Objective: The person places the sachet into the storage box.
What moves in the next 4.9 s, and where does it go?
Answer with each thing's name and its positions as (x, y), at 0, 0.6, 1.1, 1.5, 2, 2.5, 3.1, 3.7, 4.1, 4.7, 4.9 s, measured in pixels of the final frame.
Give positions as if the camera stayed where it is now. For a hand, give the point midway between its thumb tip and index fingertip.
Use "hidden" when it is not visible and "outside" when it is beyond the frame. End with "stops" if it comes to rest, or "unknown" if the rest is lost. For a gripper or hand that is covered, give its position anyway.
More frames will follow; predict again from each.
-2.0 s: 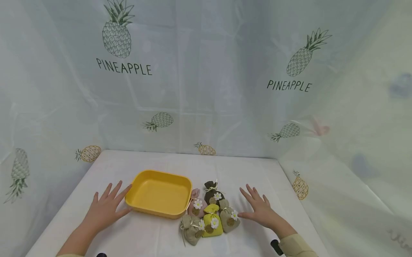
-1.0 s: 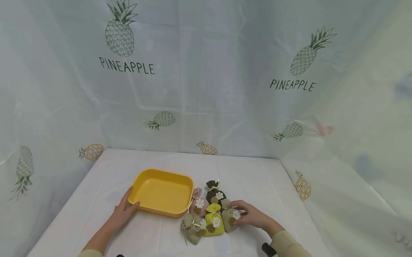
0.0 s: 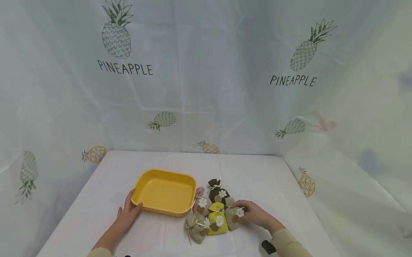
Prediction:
beige sachet with flower: (234, 216) (234, 216) (234, 204) (211, 188) (189, 179) (169, 174) (153, 176) (151, 181) stops
right hand: (235, 218) (236, 219) (236, 208) (214, 191) (190, 180) (170, 175) (154, 179) (151, 182) stops

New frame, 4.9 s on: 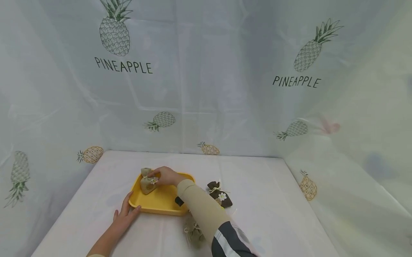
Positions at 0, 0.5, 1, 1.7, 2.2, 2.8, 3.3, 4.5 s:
beige sachet with flower: (194, 233) (194, 233) (194, 233) (194, 233) (194, 233) (197, 233) (196, 233) (162, 193)
right hand: (149, 185) (160, 184) (170, 192) (189, 217) (197, 235) (197, 239) (196, 235) (160, 193)

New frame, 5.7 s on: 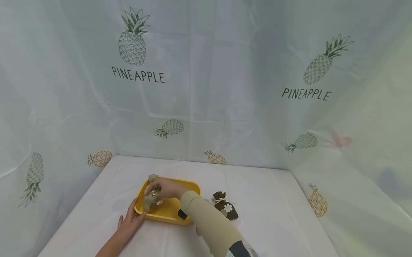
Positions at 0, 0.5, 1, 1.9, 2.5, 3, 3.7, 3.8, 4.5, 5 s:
right hand: (149, 202) (145, 207) (147, 204) (166, 200) (188, 207) (205, 216) (219, 230) (219, 233) (222, 239) (221, 239)

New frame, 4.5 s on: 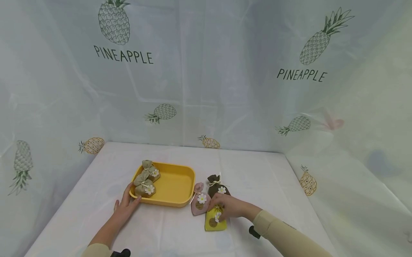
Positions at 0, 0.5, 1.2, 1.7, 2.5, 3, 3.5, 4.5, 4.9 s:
yellow sachet with flower: (216, 218) (216, 219) (207, 205) (194, 188) (166, 174) (162, 174) (163, 175) stops
right hand: (215, 221) (215, 222) (209, 206) (196, 188) (166, 176) (158, 177) (158, 179) (169, 176) (178, 182)

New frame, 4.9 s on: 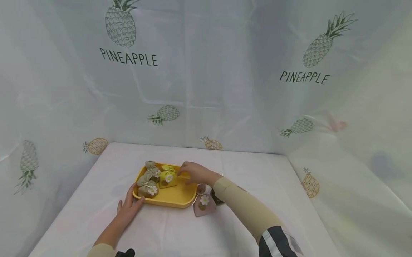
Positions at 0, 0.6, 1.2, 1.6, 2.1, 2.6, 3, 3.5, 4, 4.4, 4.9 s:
pink sachet with flower: (204, 202) (204, 202) (204, 202) (204, 203) (204, 203) (204, 203) (204, 203) (207, 202) (204, 191) (189, 184) (172, 184)
right hand: (181, 182) (195, 190) (202, 200) (202, 203) (202, 204) (202, 205) (201, 206) (205, 203) (203, 191) (188, 184) (172, 183)

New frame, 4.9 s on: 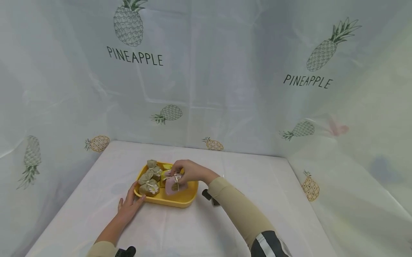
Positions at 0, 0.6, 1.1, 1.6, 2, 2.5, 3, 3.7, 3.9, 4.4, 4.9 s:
pink sachet with flower: (174, 183) (167, 187) stops
dark brown sachet with flower: (216, 201) (216, 201) (216, 201) (216, 201) (216, 201) (216, 201) (216, 201) (216, 201) (240, 192) (239, 192) (238, 195)
right hand: (174, 182) (165, 189) (165, 194) (164, 194) (168, 193) (187, 188) (205, 188) (217, 192) (219, 193) stops

